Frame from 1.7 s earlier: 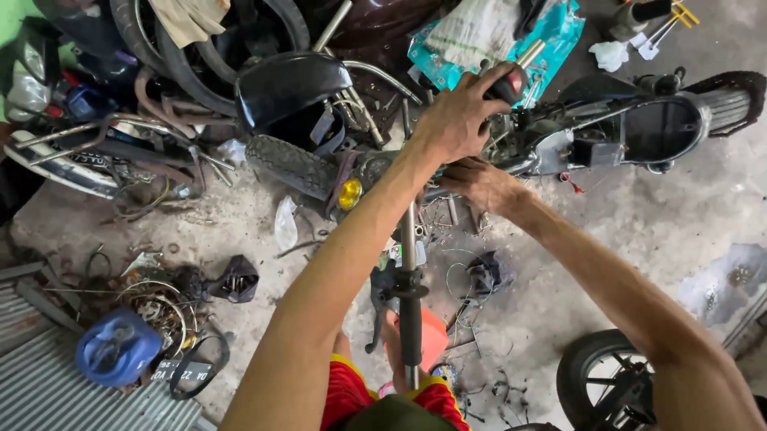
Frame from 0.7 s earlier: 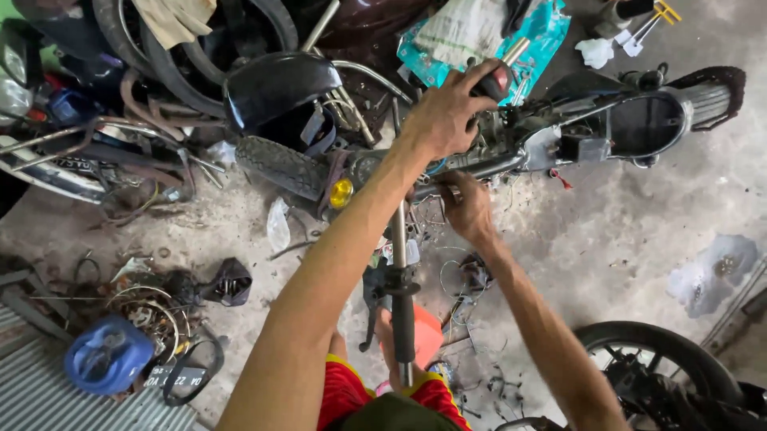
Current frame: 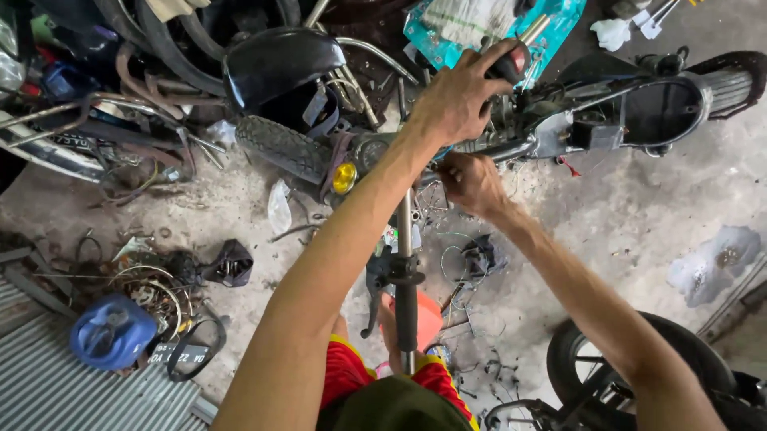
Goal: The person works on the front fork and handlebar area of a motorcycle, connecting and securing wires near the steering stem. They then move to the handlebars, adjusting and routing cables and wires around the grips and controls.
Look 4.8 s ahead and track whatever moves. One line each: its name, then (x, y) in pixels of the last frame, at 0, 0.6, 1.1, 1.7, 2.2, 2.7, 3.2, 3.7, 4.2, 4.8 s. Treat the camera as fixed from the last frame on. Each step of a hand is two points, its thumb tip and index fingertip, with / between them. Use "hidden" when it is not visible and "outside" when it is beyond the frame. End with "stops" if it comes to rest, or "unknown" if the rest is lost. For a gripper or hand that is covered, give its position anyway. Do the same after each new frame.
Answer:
right hand: (448, 167)/(442, 172) (449, 170)/(448, 169) (463, 178)/(445, 171) (470, 154)/(422, 164) (444, 165)/(441, 157) (435, 175)/(433, 175) (447, 168)/(440, 168) (450, 157)/(445, 160) (457, 171)/(443, 167) (447, 176)/(444, 176)

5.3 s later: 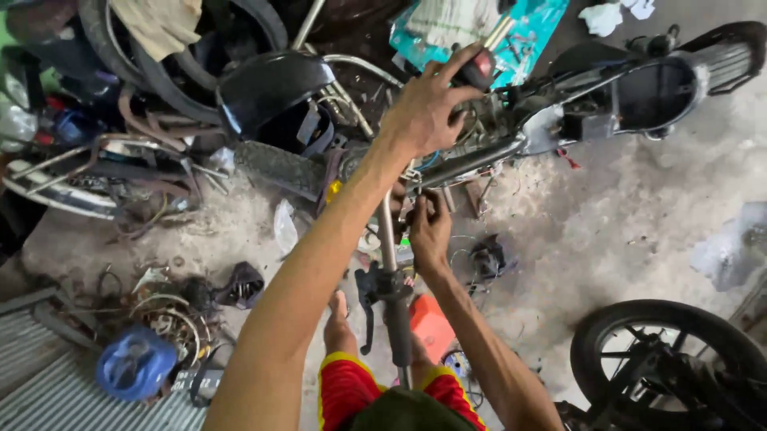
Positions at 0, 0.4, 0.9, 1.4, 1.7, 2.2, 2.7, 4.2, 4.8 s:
small metal wrench: (419, 190) (430, 179) (428, 167) (436, 169) (441, 171) (451, 175) (461, 177) (445, 181) (433, 194)
left hand: (459, 118)/(479, 97) (461, 118)/(479, 97) (462, 118)/(478, 95) (468, 116)/(478, 94) (482, 112)/(481, 93) (457, 172)/(455, 162) (448, 181)/(448, 177) (414, 148)/(428, 76) (456, 144)/(426, 80)
right hand: (425, 196)/(419, 195) (434, 176)/(427, 172) (437, 161)/(435, 164) (467, 168)/(475, 156) (441, 162)/(449, 157) (435, 171)/(445, 162) (468, 185)/(469, 171) (460, 183)/(448, 181) (448, 208)/(435, 209)

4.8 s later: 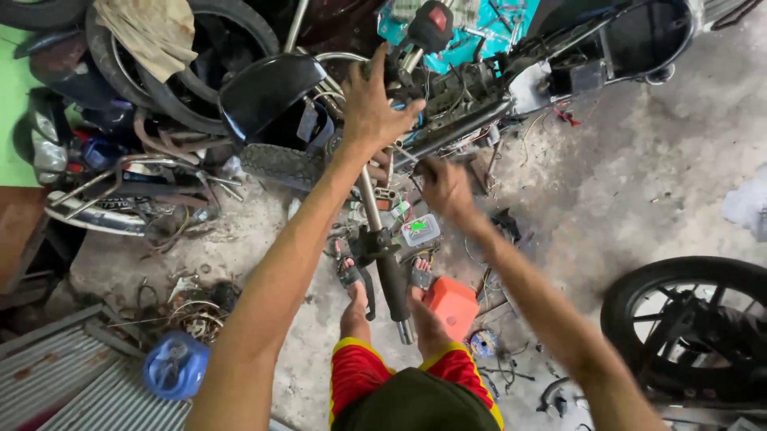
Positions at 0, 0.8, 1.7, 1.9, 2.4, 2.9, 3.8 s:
small metal wrench: (411, 157) (406, 137) (400, 148) (402, 148) (403, 134) (399, 128) (393, 157)
chrome motorcycle handlebar: (370, 147) (362, 139) stops
left hand: (424, 103)/(385, 43) (383, 87)/(341, 63) (382, 191)/(357, 171) stops
right hand: (427, 168)/(416, 171) (414, 136)/(429, 152) (397, 140)/(409, 167) (403, 149)/(411, 180) (407, 129)/(429, 131) (398, 120)/(425, 120) (394, 165)/(391, 199)

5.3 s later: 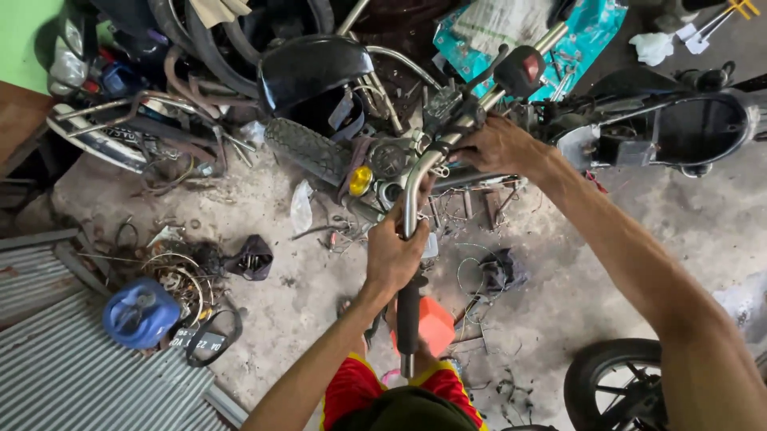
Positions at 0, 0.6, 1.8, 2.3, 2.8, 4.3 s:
right hand: (446, 154)/(448, 154) (451, 162)/(450, 157) (455, 170)/(454, 168) (448, 169)/(451, 173) (449, 170)/(450, 178) (453, 169)/(452, 168)

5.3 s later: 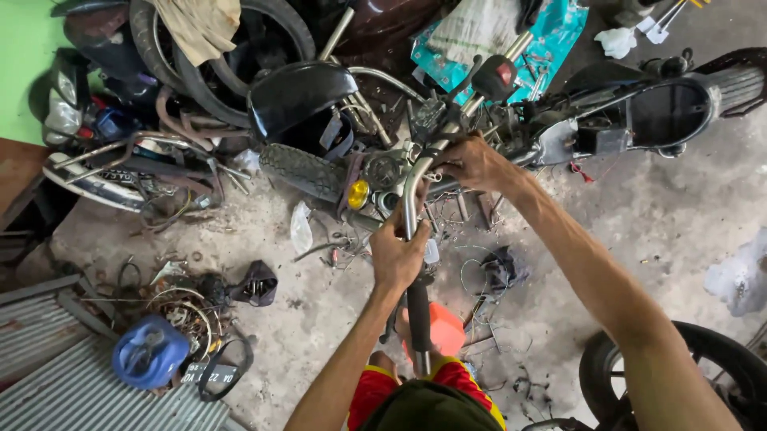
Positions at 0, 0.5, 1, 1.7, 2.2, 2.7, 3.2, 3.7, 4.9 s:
small metal wrench: (441, 170) (443, 170) (436, 185) (446, 171) (441, 172) (439, 167) (442, 166) (442, 167) (441, 175)
right hand: (431, 167)/(426, 166) (437, 173)/(446, 171) (434, 187)/(433, 187) (439, 177)/(444, 181) (441, 174)/(441, 172) (447, 170)/(451, 163) (434, 166)/(443, 159) (437, 169)/(441, 171) (450, 176)/(452, 175)

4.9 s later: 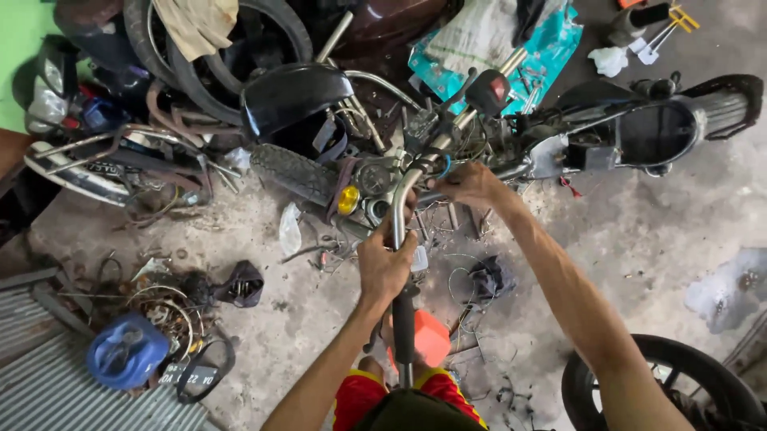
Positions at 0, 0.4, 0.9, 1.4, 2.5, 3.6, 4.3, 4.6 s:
left hand: (414, 233)/(393, 212) (417, 236)/(398, 214) (422, 231)/(409, 220) (418, 230)/(404, 214) (422, 231)/(412, 224) (421, 232)/(399, 213) stops
right hand: (440, 188)/(443, 188) (419, 189)/(431, 207) (429, 192)/(435, 221) (427, 192)/(431, 220) (427, 197)/(428, 201) (452, 198)/(447, 191) (448, 188)/(443, 187) (439, 192)/(445, 186)

